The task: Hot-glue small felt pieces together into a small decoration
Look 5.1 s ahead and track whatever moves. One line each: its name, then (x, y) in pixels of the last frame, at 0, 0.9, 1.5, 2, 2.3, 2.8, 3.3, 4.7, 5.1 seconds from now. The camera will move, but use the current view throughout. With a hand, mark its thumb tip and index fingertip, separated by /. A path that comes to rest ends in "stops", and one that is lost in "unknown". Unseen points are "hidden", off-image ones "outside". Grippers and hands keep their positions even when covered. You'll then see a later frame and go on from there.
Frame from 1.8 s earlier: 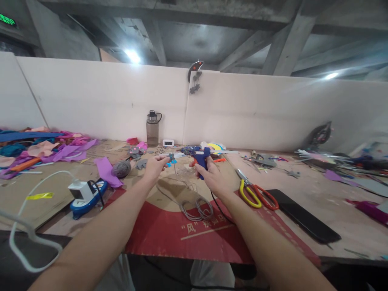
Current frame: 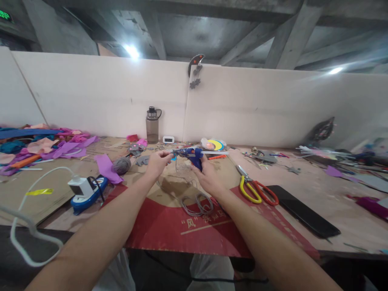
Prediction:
blue hot glue gun: (194, 155) (193, 156) (195, 155) (199, 154) (204, 161) (207, 168) hidden hidden hidden
small grey felt decoration on yarn: (174, 154) (174, 154) (174, 154) (170, 152) (174, 153) (183, 159) (186, 160) (190, 165) (188, 166)
left hand: (174, 154)/(173, 156) (174, 155)/(173, 156) (174, 154)/(172, 156) (170, 152)/(168, 154) (173, 153)/(172, 152) (181, 160)/(181, 159) (184, 163)/(183, 161) (191, 165)/(193, 163) (190, 164)/(188, 165)
right hand: (193, 165)/(192, 153) (192, 165)/(192, 153) (192, 165)/(192, 155) (196, 161)/(195, 157) (204, 164)/(206, 170) (183, 166)/(188, 157) (191, 162)/(191, 162) stops

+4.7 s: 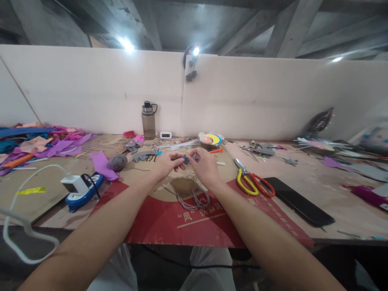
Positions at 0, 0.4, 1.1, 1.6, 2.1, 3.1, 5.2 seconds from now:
small grey felt decoration on yarn: (186, 160) (184, 161) (184, 159) (183, 160) (186, 160) (182, 160) (164, 141)
left hand: (187, 160)/(189, 158) (185, 159)/(184, 160) (185, 158)/(182, 158) (184, 161)/(183, 161) (185, 157)/(186, 161) (185, 160)/(182, 160) (164, 142)/(162, 144)
right hand: (189, 156)/(190, 157) (187, 158)/(188, 159) (187, 156)/(190, 154) (186, 158)/(186, 159) (189, 159)/(189, 160) (184, 159)/(184, 158) (202, 156)/(202, 157)

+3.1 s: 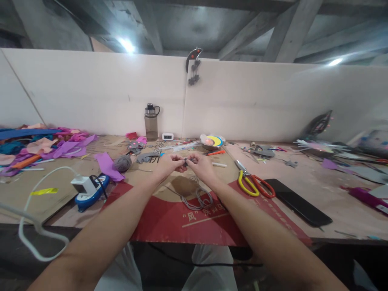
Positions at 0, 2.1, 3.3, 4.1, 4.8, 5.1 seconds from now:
small grey felt decoration on yarn: (185, 162) (168, 144) (174, 147) stops
left hand: (188, 162)/(185, 162) (169, 145)/(166, 147) (172, 149)/(171, 150) (173, 149)/(171, 150) (173, 149)/(171, 150) (170, 149)/(168, 149)
right hand: (187, 161)/(187, 160) (205, 158)/(204, 159) (195, 157)/(195, 147) (195, 158)/(196, 146) (195, 159)/(196, 147) (200, 154)/(200, 152)

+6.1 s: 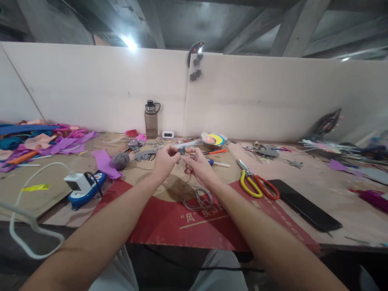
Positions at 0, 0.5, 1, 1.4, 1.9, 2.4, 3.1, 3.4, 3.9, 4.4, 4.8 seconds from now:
blue hot glue gun: (209, 162) (209, 162) (209, 162) (209, 162) (209, 162) (209, 162) (209, 162) (209, 162) (209, 162) (202, 163) (208, 145)
small grey felt decoration on yarn: (182, 151) (186, 153) (186, 155) (188, 155) (186, 156) (189, 159) (184, 159) (178, 153) (143, 138) (166, 142) (166, 144)
left hand: (181, 155)/(178, 152) (187, 155)/(185, 155) (187, 156)/(185, 157) (187, 155)/(187, 156) (184, 157)/(182, 159) (187, 159)/(188, 159) (182, 162)/(182, 162) (179, 154)/(175, 154) (145, 138)/(142, 137) (167, 143)/(165, 143) (167, 144)/(164, 146)
right hand: (184, 157)/(188, 153) (190, 155)/(191, 156) (191, 155)/(192, 153) (192, 155)/(191, 156) (189, 157)/(187, 157) (193, 157)/(194, 160) (190, 159)/(188, 157) (186, 163)/(183, 167) (183, 172)/(178, 175) (204, 168)/(207, 169) (209, 153)/(207, 156)

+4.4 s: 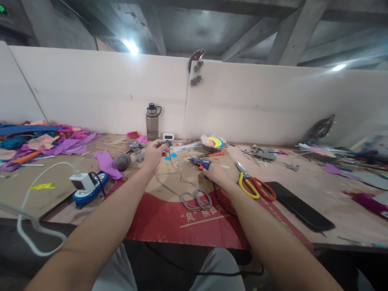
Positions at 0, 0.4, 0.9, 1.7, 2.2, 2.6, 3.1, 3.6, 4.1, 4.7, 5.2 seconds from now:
blue hot glue gun: (202, 164) (208, 148) (198, 146) (198, 147) (197, 147) (197, 147) (197, 147) (197, 147) (201, 147) (205, 161) (216, 164)
small grey felt decoration on yarn: (168, 144) (168, 146) (171, 147) (174, 146) (174, 146) (174, 146) (175, 145) (174, 146) (174, 146) (175, 148) (183, 153)
left hand: (169, 144)/(167, 145) (168, 146)/(165, 148) (172, 146)/(170, 150) (175, 148)/(173, 150) (175, 148)/(173, 150) (175, 148)/(174, 151) (175, 148)/(173, 150) (175, 148)/(174, 151) (174, 148)/(172, 150) (176, 150)/(173, 151) (183, 157)/(180, 156)
right hand: (204, 169)/(207, 170) (209, 155)/(207, 158) (196, 157)/(194, 148) (196, 157)/(195, 146) (196, 158)/(195, 148) (196, 158)/(195, 147) (196, 158)/(195, 147) (196, 159)/(195, 147) (197, 157)/(198, 146) (207, 159)/(215, 159) (187, 159)/(193, 152)

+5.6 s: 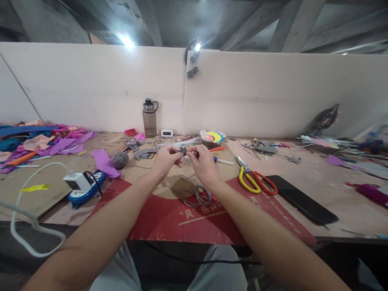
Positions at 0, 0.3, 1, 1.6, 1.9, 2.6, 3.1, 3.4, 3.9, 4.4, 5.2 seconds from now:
small grey felt decoration on yarn: (184, 150) (186, 152) (187, 154) (183, 153) (184, 154) (187, 157) (184, 155) (184, 156) (187, 158) (185, 157) (186, 153)
left hand: (186, 154)/(179, 152) (188, 154)/(184, 152) (188, 156)/(185, 156) (183, 155)/(181, 155) (184, 155)/(182, 155) (188, 161)/(189, 159) (183, 157)/(183, 158) (186, 157)/(183, 157) (185, 163)/(189, 160) (184, 160)/(183, 159) (187, 155)/(182, 156)

